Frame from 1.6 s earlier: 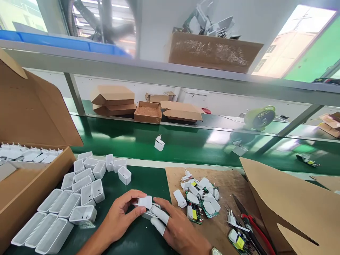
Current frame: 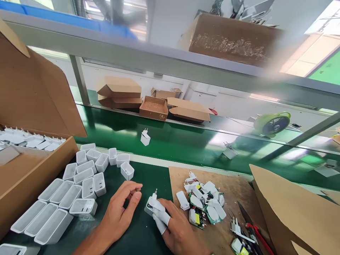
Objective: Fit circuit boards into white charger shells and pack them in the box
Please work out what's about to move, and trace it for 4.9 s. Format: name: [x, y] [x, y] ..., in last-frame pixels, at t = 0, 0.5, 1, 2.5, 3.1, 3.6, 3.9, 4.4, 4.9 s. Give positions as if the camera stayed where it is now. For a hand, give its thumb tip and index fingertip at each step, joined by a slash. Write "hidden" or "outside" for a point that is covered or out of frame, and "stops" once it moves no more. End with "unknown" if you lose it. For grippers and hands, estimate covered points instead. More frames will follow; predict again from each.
white charger shell: [151, 206] [155, 215] [156, 208] [162, 177] stops
white charger shell: [127, 171] [127, 171] [127, 171] [141, 205] [139, 207] [138, 208] [141, 215] stops
circuit board with plug cap: hidden hidden hidden [157, 222] [155, 222] [163, 210] [157, 215] [149, 217] [149, 216]
left hand: [139, 196]/[142, 188] [153, 221]/[147, 192] [149, 215]/[157, 193] [135, 212]/[144, 189] [131, 218]/[140, 190] [137, 225]/[140, 185] [143, 232]/[150, 206] [139, 216]/[147, 201] [139, 217]/[147, 201]
right hand: [161, 216]/[148, 204] [163, 207]/[151, 206] [177, 199]/[173, 187] [161, 231]/[162, 219] [167, 237]/[161, 209] [174, 226]/[170, 202] [168, 231]/[166, 206] [164, 236]/[158, 204] [163, 234]/[157, 202]

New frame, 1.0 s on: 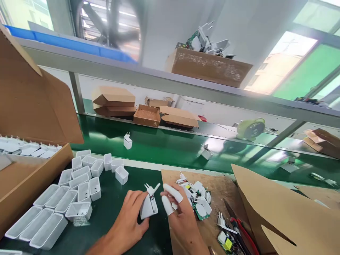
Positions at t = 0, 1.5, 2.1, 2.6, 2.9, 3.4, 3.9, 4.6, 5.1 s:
white charger shell: [149, 206] [155, 179] stops
white charger shell: [122, 176] [135, 204] [133, 206] [133, 208] [135, 215] [134, 214] [134, 214] [136, 215] [142, 210]
circuit board with plug cap: hidden [151, 221] [149, 220] [155, 206] [150, 210] [143, 213] [142, 212] [142, 215] hidden
left hand: [143, 214]/[150, 192] [130, 212]/[138, 189] [126, 217]/[135, 190] [131, 226]/[134, 186] [137, 230]/[143, 205] [133, 216]/[141, 200] [133, 216]/[140, 200] [135, 222]/[145, 201] [139, 214]/[139, 195]
right hand: [168, 196]/[164, 185] [154, 229]/[155, 218] [160, 235]/[153, 207] [165, 220]/[161, 197] [160, 224]/[158, 200] [156, 230]/[151, 199] [156, 228]/[149, 198] [147, 233]/[141, 201] [153, 222]/[140, 213]

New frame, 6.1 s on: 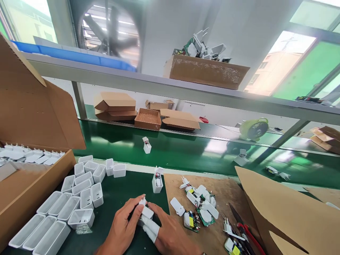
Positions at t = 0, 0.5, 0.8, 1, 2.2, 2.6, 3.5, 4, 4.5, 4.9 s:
white charger shell: [144, 216] [149, 211] [149, 210] [149, 211] [148, 214] [143, 211] [152, 181] stops
left hand: [144, 207]/[148, 197] [134, 204]/[137, 190] [128, 198]/[130, 187] [135, 204]/[137, 193] [146, 224]/[140, 198] [143, 219]/[141, 195] [152, 187]/[155, 179] [150, 184]/[153, 181] stops
right hand: [156, 227]/[143, 216] [156, 221]/[146, 213] [156, 218]/[146, 211] [155, 220]/[146, 214] [152, 210]/[145, 212] [144, 214]/[146, 203] [169, 189]/[160, 183] [171, 190]/[162, 186] [171, 190]/[166, 189] [164, 184]/[156, 178]

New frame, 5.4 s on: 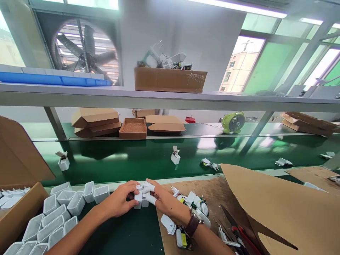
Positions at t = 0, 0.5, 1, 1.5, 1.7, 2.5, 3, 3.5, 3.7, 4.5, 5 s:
white charger shell: [101, 193] [101, 193] [103, 194] [122, 243] [129, 244] [132, 242] [131, 245] [130, 243] [130, 244] [134, 237] [133, 237]
circuit board with plug cap: [183, 239] [183, 239] [183, 242] outside outside [143, 236] [137, 243] [137, 240] [136, 240] hidden hidden
left hand: [136, 202]/[137, 200] [138, 199]/[141, 199] [101, 198]/[100, 198] outside/[126, 248] outside/[133, 244] outside/[132, 215] [130, 254]/[131, 217] [130, 253]/[129, 215] [129, 253]/[129, 216] [130, 247]/[131, 218] [124, 245]/[129, 229]
right hand: [149, 197]/[141, 193] [155, 202]/[144, 198] [188, 250]/[178, 236] [169, 244]/[170, 232] outside/[154, 237] [156, 254]/[144, 228] outside/[139, 226] outside/[137, 227] outside/[138, 221] [144, 252]/[132, 238] [142, 248]/[133, 244]

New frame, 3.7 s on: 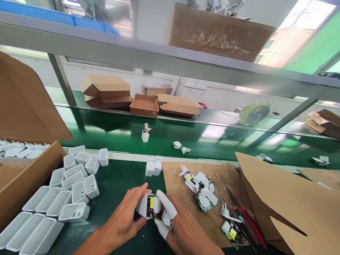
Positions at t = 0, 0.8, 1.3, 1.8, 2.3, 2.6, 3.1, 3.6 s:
white charger shell: [143, 206] [147, 202] [149, 204] [150, 203] [149, 199] [149, 195] [150, 196] [151, 200]
left hand: [143, 213]/[146, 185] [145, 209]/[146, 187] [142, 208]/[145, 196] [150, 187]/[153, 189] [144, 181]/[146, 173] [127, 182]/[133, 177] [132, 188]/[139, 180] [148, 209]/[143, 181]
right hand: [164, 221]/[153, 191] [156, 215]/[147, 202] [156, 212]/[148, 208] [162, 216]/[150, 203] [157, 209]/[148, 200] [156, 203]/[145, 195] [158, 203]/[146, 195] [155, 199]/[150, 191]

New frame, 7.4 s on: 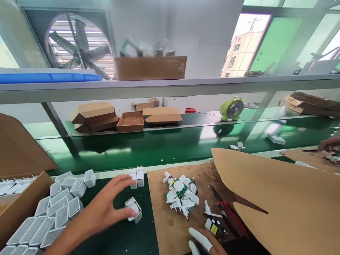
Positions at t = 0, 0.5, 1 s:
left hand: [137, 209]/[139, 182] [132, 199]/[137, 197] [127, 203]/[134, 202]

